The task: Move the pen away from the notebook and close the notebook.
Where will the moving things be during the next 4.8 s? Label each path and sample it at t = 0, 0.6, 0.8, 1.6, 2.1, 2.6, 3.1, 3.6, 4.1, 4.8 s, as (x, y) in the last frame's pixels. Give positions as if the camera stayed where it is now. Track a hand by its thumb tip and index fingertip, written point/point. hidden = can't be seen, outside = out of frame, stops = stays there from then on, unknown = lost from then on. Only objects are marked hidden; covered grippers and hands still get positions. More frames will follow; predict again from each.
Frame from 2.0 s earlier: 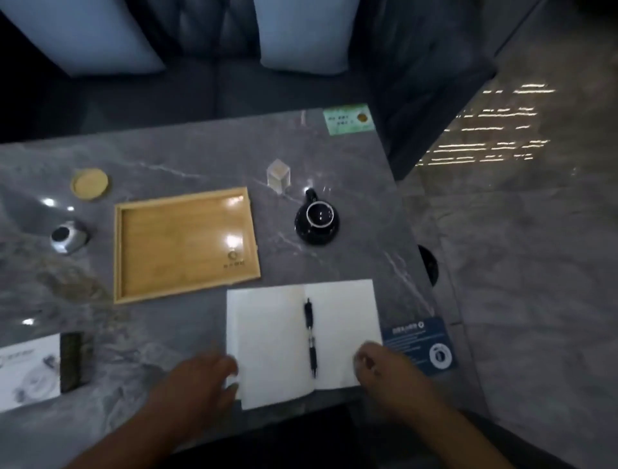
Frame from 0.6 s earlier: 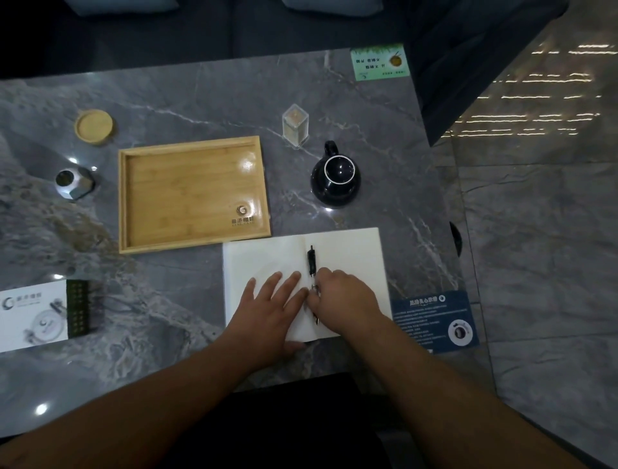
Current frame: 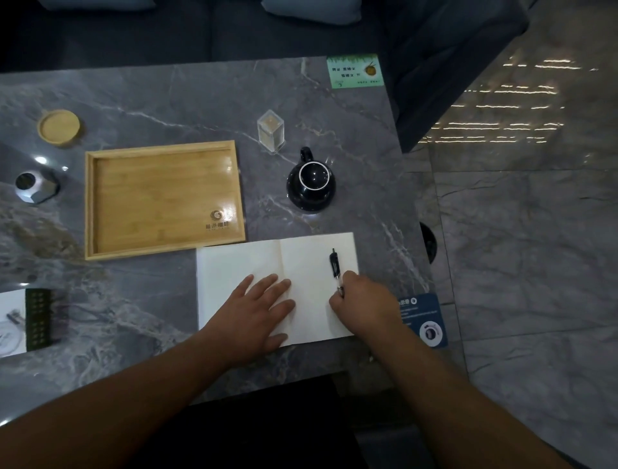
black pen: (339, 283) (384, 284) stops
notebook with apple cover: (281, 293) (281, 293) (281, 293) (286, 294) (277, 297) (275, 296) (307, 292) (311, 291) (313, 293) (308, 294)
left hand: (284, 334)/(287, 302) (282, 339)/(287, 308) (281, 338)/(286, 302) (242, 299)/(189, 311) (213, 292)/(201, 294) (236, 292)/(235, 273) (321, 294)/(308, 279) (345, 293)/(324, 275) (318, 351)/(313, 293) (311, 337)/(312, 314)
right hand: (340, 289)/(348, 291) (383, 288)/(392, 295) (380, 288)/(391, 292) (348, 327)/(337, 298) (340, 329)/(329, 308) (325, 328)/(319, 313) (333, 312)/(327, 303) (343, 320)/(337, 320) (338, 315)/(352, 325) (381, 301)/(390, 307)

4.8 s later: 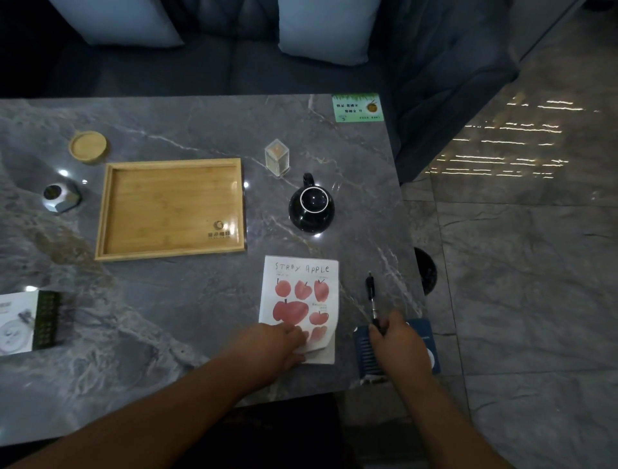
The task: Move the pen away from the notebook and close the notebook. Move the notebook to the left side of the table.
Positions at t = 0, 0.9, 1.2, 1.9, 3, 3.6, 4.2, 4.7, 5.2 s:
black pen: (374, 308) (258, 307) (255, 308) (263, 277) (264, 237) (279, 244) (269, 230) (162, 169) (73, 145)
notebook with apple cover: (299, 309) (253, 307) (250, 303) (258, 313) (284, 313) (302, 313) (291, 301) (212, 248) (140, 233)
left hand: (302, 354)/(305, 331) (219, 365)/(209, 337) (197, 311)/(177, 306) (196, 315)/(186, 315) (264, 287)/(263, 275) (294, 318)/(282, 307) (267, 296)/(267, 290) (191, 272)/(201, 263) (99, 249)/(121, 250)
right hand: (372, 323)/(381, 329) (255, 314)/(265, 327) (253, 324)/(265, 333) (268, 285)/(276, 294) (303, 284)/(291, 299) (330, 320)/(338, 330) (319, 317)/(327, 321) (242, 273)/(241, 275) (168, 257)/(178, 273)

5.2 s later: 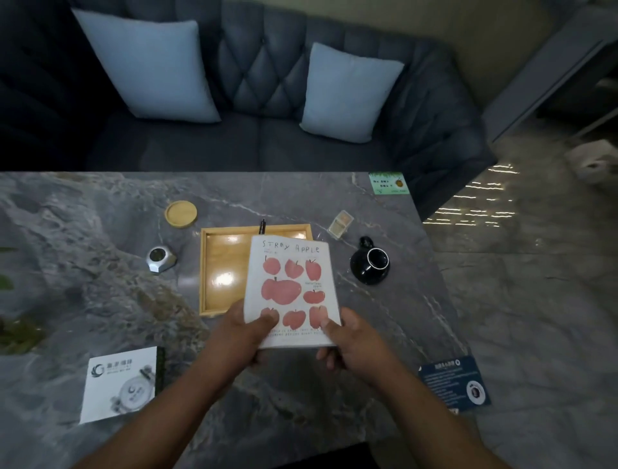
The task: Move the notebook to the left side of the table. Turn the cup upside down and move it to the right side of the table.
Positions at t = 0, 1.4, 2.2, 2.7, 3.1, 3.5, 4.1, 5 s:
black pen: (263, 227) (193, 234) outside outside outside outside outside hidden
notebook with apple cover: (291, 291) (192, 300) outside outside outside outside outside outside
left hand: (274, 306)/(276, 305) (121, 353)/(125, 344) outside outside outside outside outside (175, 379)/(148, 344)
right hand: (320, 310)/(319, 323) (229, 308)/(232, 306) outside outside outside outside outside (244, 367)/(260, 320)

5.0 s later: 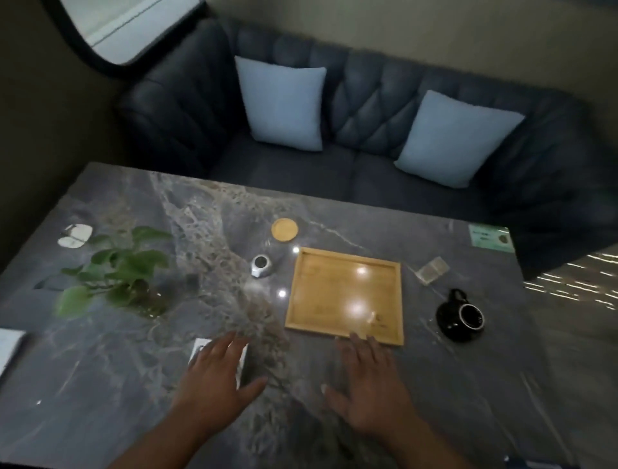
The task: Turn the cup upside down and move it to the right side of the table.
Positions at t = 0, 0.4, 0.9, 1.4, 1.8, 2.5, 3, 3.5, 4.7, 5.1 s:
black cup with white interior: (461, 319) (461, 319) (461, 319) (461, 319) (466, 319) (463, 325) (458, 324) (467, 314) (487, 308) (526, 325)
left hand: (269, 381)/(248, 340) (343, 402)/(322, 355) (389, 420)/(371, 379) (427, 372)/(376, 353) (422, 359)/(375, 350) stops
right hand: (330, 391)/(347, 349) (411, 407)/(419, 364) (462, 400)/(482, 376) (478, 365)/(501, 341) (465, 322)/(485, 305) (459, 329)/(468, 302) (463, 336)/(445, 314) (472, 341)/(464, 344) (514, 319)/(523, 342) (538, 351)/(525, 356)

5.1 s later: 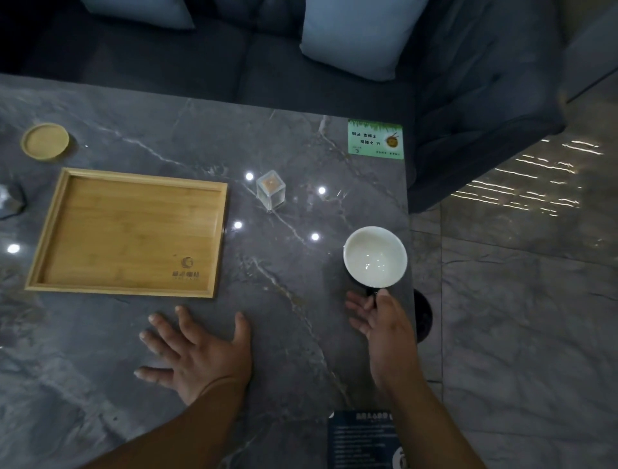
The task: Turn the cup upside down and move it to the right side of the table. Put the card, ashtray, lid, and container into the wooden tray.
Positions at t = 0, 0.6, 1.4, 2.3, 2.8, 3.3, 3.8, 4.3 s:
black cup with white interior: (375, 259) (391, 266) (395, 272) stops
silver faceted ashtray: (9, 199) (9, 199) (9, 199) (9, 199) (9, 199) (9, 199) outside (16, 218)
left hand: (239, 315)/(177, 311) (239, 316)/(177, 313) (237, 320)/(180, 310) (13, 375)/(17, 335) outside outside outside outside
right hand: (379, 292)/(360, 302) (398, 297)/(381, 292) (348, 333)/(357, 331) (97, 323)/(125, 258) (87, 317)/(118, 242) (33, 309)/(58, 236) outside outside

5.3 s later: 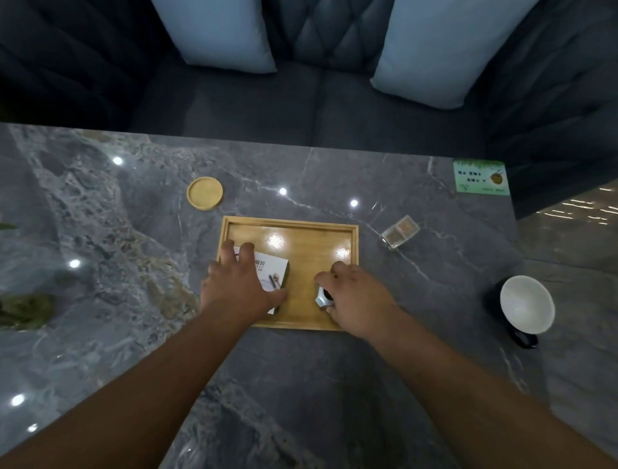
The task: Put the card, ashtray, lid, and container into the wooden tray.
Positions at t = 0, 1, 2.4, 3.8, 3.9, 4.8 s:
white printed card box: (257, 278) (250, 291) stops
silver faceted ashtray: (327, 296) (333, 308) stops
round wooden lid: (205, 192) (205, 192) (207, 191) (251, 233) (254, 234) (245, 237)
clear toothpick container: (400, 232) (400, 232) (401, 232) (344, 237) stops
left hand: (286, 291)/(247, 251) (285, 304)/(243, 261) (244, 208)/(205, 181) (272, 239)/(235, 222) (273, 242)/(237, 224) (253, 239)/(219, 230)
right hand: (328, 307)/(322, 282) (338, 323)/(331, 299) (386, 239)/(404, 231) (341, 250)/(348, 227) (341, 252)/(347, 227) (351, 259)/(365, 243)

